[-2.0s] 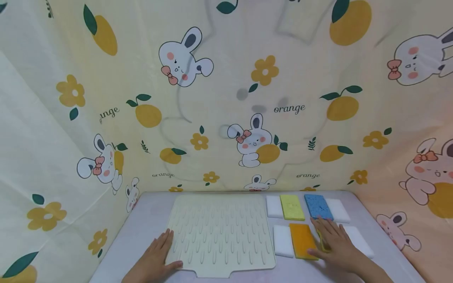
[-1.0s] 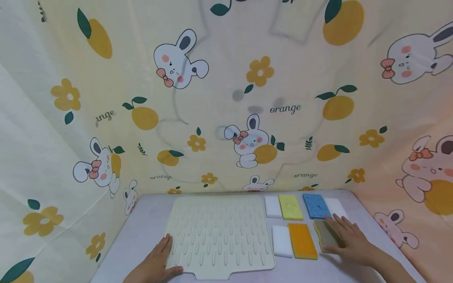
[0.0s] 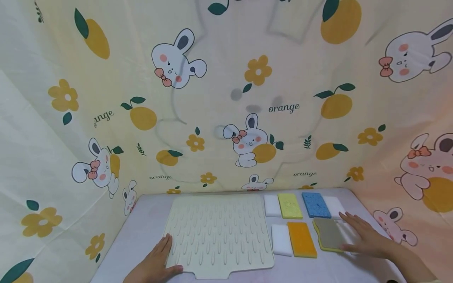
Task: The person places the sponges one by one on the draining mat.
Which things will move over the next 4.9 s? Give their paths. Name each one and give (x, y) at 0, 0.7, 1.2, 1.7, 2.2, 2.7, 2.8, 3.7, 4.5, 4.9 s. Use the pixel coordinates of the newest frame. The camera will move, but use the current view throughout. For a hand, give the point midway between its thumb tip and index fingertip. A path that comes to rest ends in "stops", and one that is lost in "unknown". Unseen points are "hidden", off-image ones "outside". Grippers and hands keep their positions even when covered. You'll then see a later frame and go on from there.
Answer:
white sponge: (352, 237) (352, 237) (352, 237) (352, 237) (353, 238) (352, 232) (353, 231) (332, 226) (304, 222) (293, 219)
right hand: (343, 228) (350, 233) (351, 236) (355, 240) (356, 237) (356, 232) (356, 231) (336, 226) (307, 223) (296, 219)

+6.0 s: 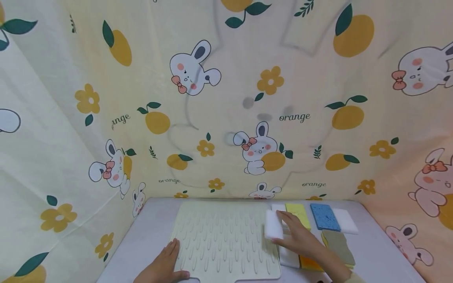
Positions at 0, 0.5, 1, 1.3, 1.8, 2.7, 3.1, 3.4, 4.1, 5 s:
white sponge: (275, 225) (265, 225) (254, 225) (248, 225) (239, 223) (222, 219) (215, 218) (212, 216) (203, 214) (201, 211)
right hand: (277, 225) (267, 225) (257, 226) (252, 225) (243, 224) (228, 219) (220, 217) (217, 216) (207, 214) (205, 210)

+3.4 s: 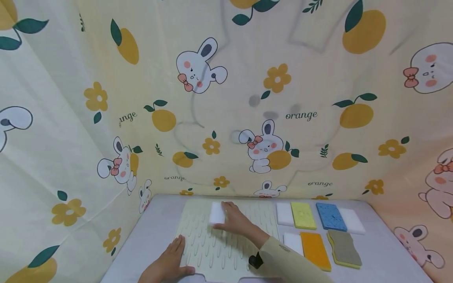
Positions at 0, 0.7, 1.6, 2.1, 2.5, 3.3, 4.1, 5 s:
white sponge: (217, 214) (208, 211) stops
right hand: (222, 213) (212, 211) (210, 208) (209, 210) (210, 209) (219, 210) (236, 213) (264, 219)

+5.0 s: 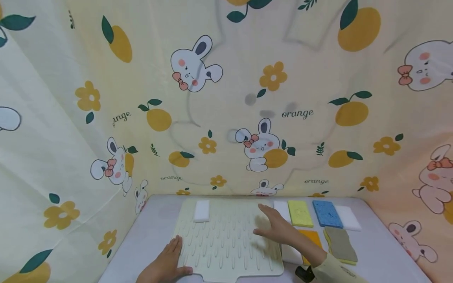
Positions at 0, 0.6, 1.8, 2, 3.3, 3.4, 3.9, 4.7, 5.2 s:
gray and yellow sponge: (340, 246) (340, 246) (340, 246) (340, 246) (342, 241) (344, 240) (332, 231) (309, 228) (296, 226)
right hand: (261, 218) (286, 226) (335, 238) (337, 239) (345, 239) (346, 238) (335, 231) (312, 227) (300, 226)

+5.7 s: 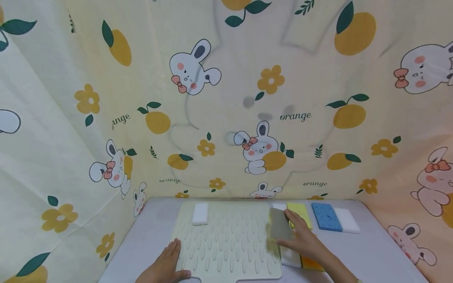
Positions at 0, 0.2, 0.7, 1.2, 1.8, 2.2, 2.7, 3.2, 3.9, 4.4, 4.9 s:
gray and yellow sponge: (280, 225) (274, 224) (260, 222) (248, 220) (238, 218) (233, 218) (226, 217) (222, 215) stops
right hand: (283, 225) (278, 224) (265, 222) (254, 220) (243, 217) (238, 218) (232, 215) (226, 212) (222, 211) (223, 211) (229, 211)

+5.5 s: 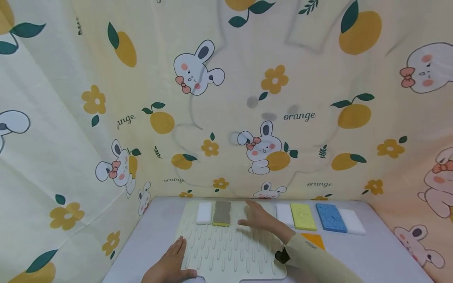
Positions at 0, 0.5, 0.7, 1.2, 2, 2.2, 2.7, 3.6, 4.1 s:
right hand: (247, 210) (261, 211) (268, 211) (285, 212) (328, 211) (336, 214) (348, 219) (351, 220) (352, 222)

